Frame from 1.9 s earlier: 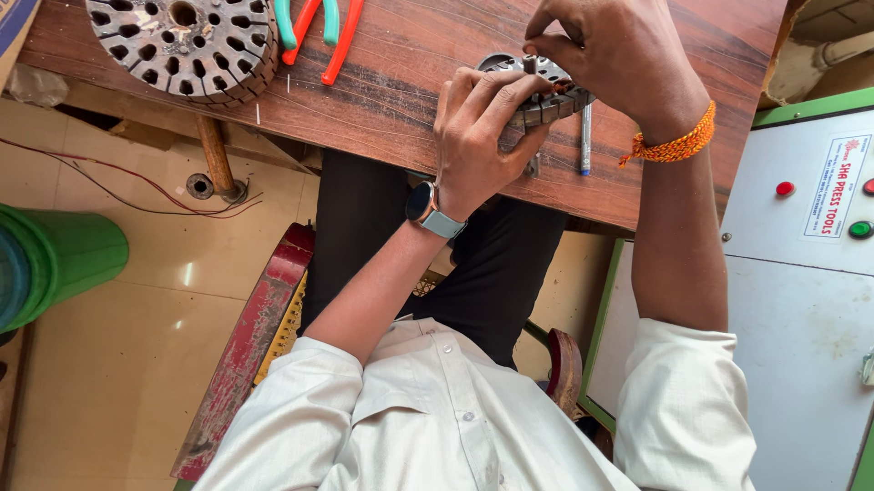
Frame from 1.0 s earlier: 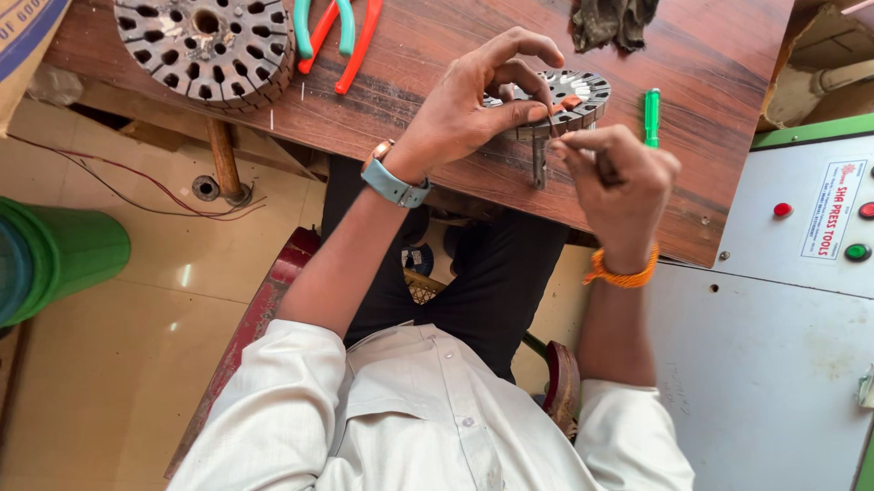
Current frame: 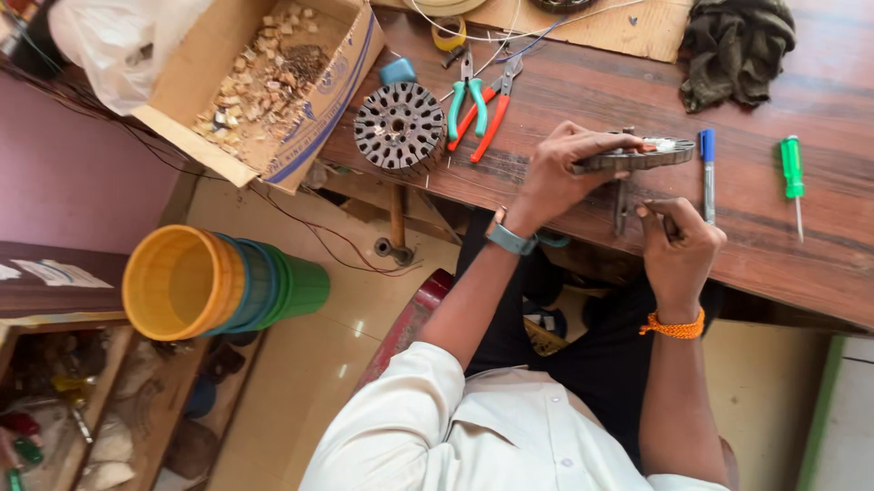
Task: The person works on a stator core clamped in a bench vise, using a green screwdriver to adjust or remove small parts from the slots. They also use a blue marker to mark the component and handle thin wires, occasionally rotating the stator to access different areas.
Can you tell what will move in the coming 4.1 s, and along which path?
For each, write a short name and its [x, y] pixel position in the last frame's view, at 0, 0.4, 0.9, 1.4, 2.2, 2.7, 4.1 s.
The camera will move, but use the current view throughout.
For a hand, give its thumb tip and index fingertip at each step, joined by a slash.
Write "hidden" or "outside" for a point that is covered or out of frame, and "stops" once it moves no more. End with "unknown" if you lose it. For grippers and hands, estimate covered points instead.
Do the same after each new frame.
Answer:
slotted stator core with shaft and copper coils: [634, 154] [622, 162] [619, 163] [626, 159] [624, 157] [613, 163] [617, 159]
left hand: [627, 171]/[639, 130] [610, 181]/[623, 139] [602, 180]/[605, 148] [613, 181]/[614, 147] [608, 185]/[613, 144] [594, 188]/[598, 150] [608, 176]/[597, 148]
right hand: [645, 205]/[650, 208] [633, 209]/[641, 209] [622, 205]/[633, 196] [596, 198]/[612, 180] [625, 202]/[623, 195] [660, 207]/[650, 198] [648, 154]/[651, 155]

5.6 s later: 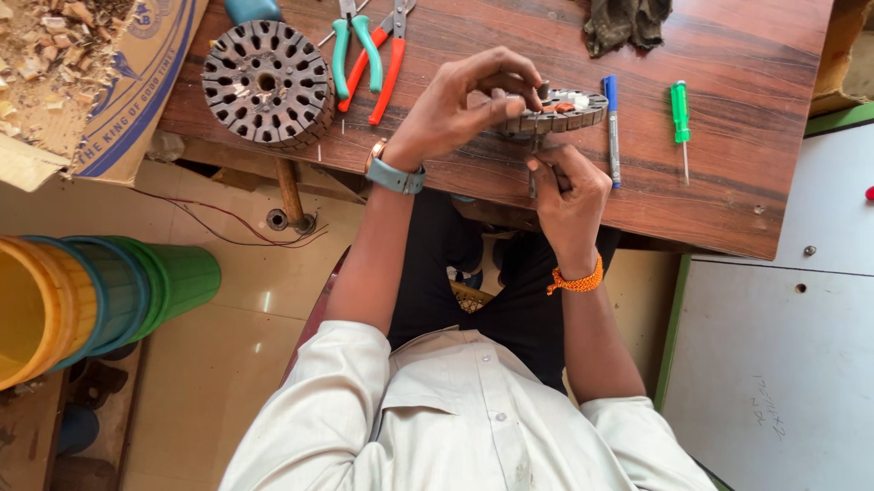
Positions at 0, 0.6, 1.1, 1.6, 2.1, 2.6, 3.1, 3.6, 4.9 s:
left hand: [524, 116]/[538, 80] [544, 139]/[540, 105] [544, 132]/[527, 99] [530, 136]/[542, 96] [534, 136]/[531, 99] [541, 139]/[524, 74] [533, 135]/[535, 102] [546, 136]/[544, 88] [533, 114]/[516, 14]
right hand: [531, 158]/[535, 163] [596, 140]/[602, 138] [581, 120]/[590, 115] [587, 122]/[595, 115] [595, 139]/[607, 137] [595, 179]/[597, 183] [570, 206]/[577, 207] [562, 200]/[564, 199] [549, 65]/[567, 65]

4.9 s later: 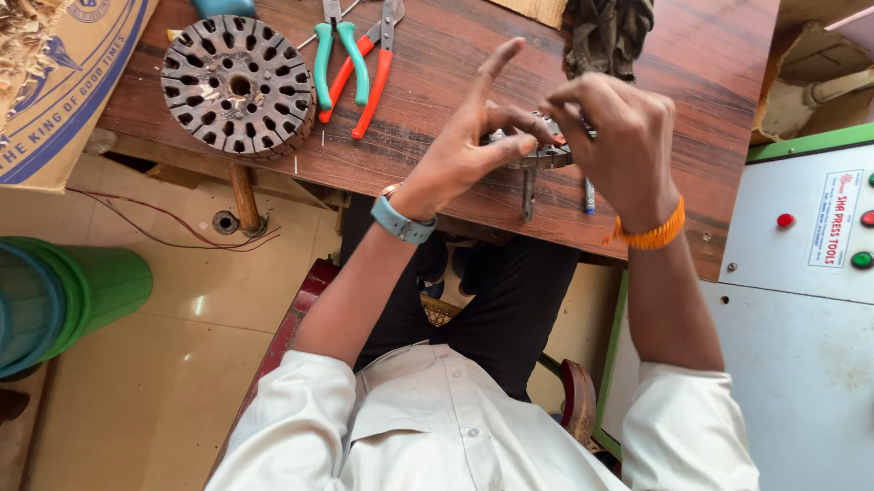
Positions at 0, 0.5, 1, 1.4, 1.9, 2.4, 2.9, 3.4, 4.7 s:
left hand: [527, 149]/[512, 48] [537, 144]/[538, 124] [538, 137]/[532, 117] [529, 151]/[537, 127] [529, 148]/[539, 123] [526, 150]/[534, 127] [530, 147]/[535, 126] [540, 171]/[539, 135] [538, 162]/[521, 64]
right hand: [543, 102]/[560, 104] [540, 175]/[549, 177] [536, 197]/[541, 201] [526, 200]/[532, 202] [524, 204]/[531, 204] [515, 203]/[523, 203] [525, 217]/[531, 216] [550, 223]/[553, 217] [553, 83]/[564, 85]

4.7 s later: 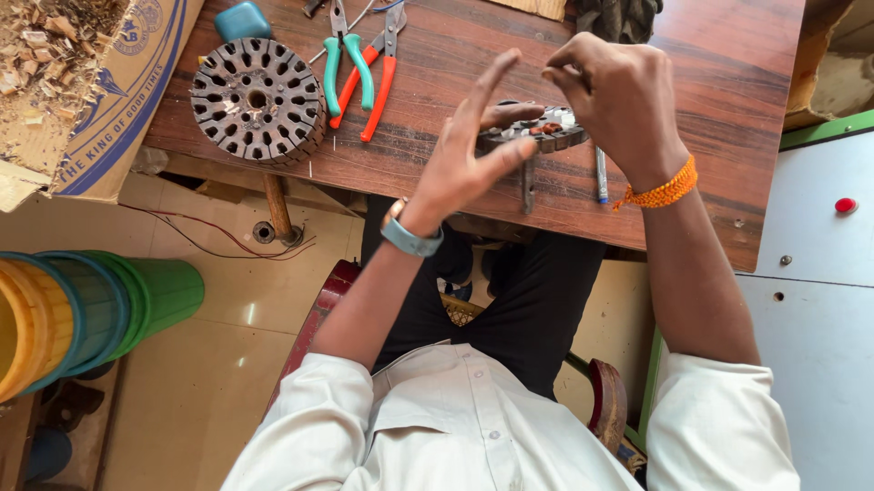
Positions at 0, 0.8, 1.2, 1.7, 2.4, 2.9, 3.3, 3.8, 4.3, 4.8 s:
left hand: [533, 146]/[510, 51] [512, 126]/[534, 109] [523, 134]/[534, 128] [526, 132]/[533, 121] [533, 153]/[530, 123] [530, 154]/[527, 124] [532, 131]/[493, 38] [526, 128]/[534, 59] [546, 171]/[544, 103] [536, 150]/[534, 123]
right hand: [549, 68]/[561, 69] [523, 159]/[533, 155] [532, 160]/[541, 166] [530, 181]/[533, 188] [581, 149]/[584, 145] [571, 114]/[580, 115] [533, 80]/[554, 79] [540, 160]/[551, 156] [545, 185]/[547, 188] [601, 146]/[605, 145]

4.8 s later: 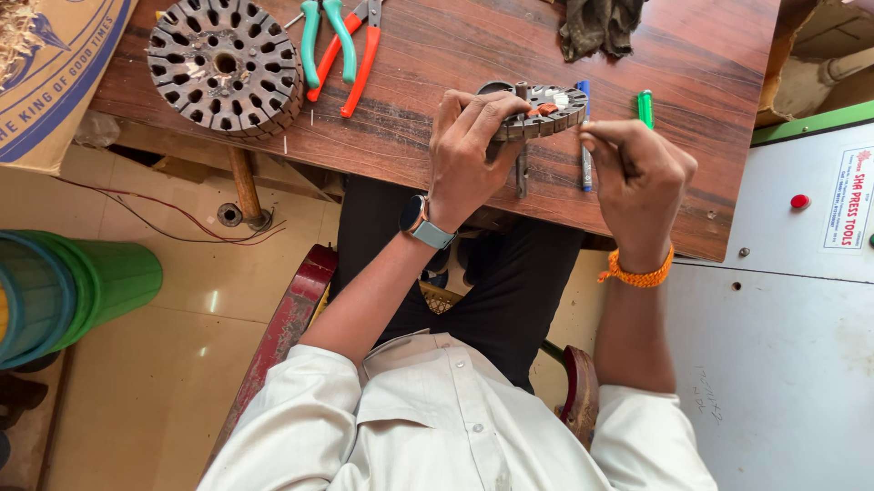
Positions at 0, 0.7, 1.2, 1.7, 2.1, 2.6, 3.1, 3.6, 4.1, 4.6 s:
slotted stator core with shaft and copper coils: [533, 113] [529, 114] [532, 111] [532, 111] [533, 110] [528, 110] [529, 118] [512, 117] stops
blue marker with gray barrel: [586, 147] [586, 147] [586, 147] [586, 147] [586, 147] [586, 147] [586, 147] [646, 152] [514, 244] [505, 262]
blue marker cap: [583, 95] [583, 95] [583, 95] [583, 95] [583, 95] [583, 95] [583, 95] [629, 124] [485, 225] [272, 218]
left hand: [523, 133]/[523, 103] [521, 136]/[519, 100] [522, 137]/[521, 104] [527, 90]/outside [523, 106]/[544, 35] [531, 125]/[531, 70] [513, 141]/[526, 103] [504, 205]/[506, 187] [491, 230]/[488, 186] [287, 201]/[272, 185]
right hand: [590, 130]/[594, 129] [557, 96]/[570, 102] [566, 59]/[575, 64] [532, 29]/[547, 29] [540, 123]/[549, 126] [530, 180]/[531, 182] [605, 119]/[610, 117] [618, 138]/[624, 122] [486, 239]/[491, 226] [485, 253]/[494, 238]

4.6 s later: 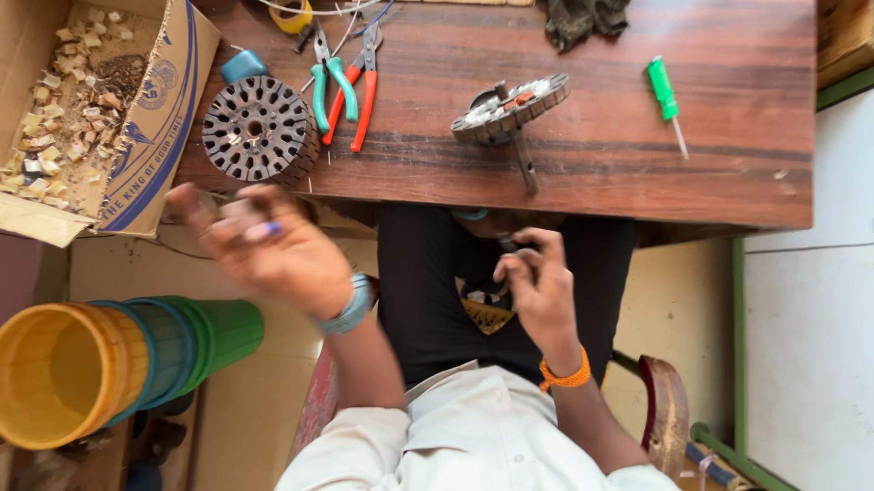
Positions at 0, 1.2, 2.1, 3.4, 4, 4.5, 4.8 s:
slotted stator core with shaft and copper coils: [511, 109] [499, 27] [502, 35] [511, 79] [509, 101] stops
blue marker with gray barrel: [516, 251] [524, 1] [488, 9] [621, 108] [548, 237] [539, 264] [530, 271]
blue marker cap: [269, 229] hidden hidden hidden [432, 198] hidden hidden
left hand: [277, 211]/[264, 200] [497, 39]/[484, 10] [498, 56]/[487, 22] [498, 106]/[498, 66] [395, 171]/[399, 146] [417, 198]/[427, 195] [417, 199]/[426, 200]
right hand: [509, 250]/[516, 233] [518, 19]/outside [499, 43]/[510, 33] [684, 117]/[668, 86] [570, 262]/[563, 232] [555, 270]/[541, 257] [548, 276]/[536, 258]

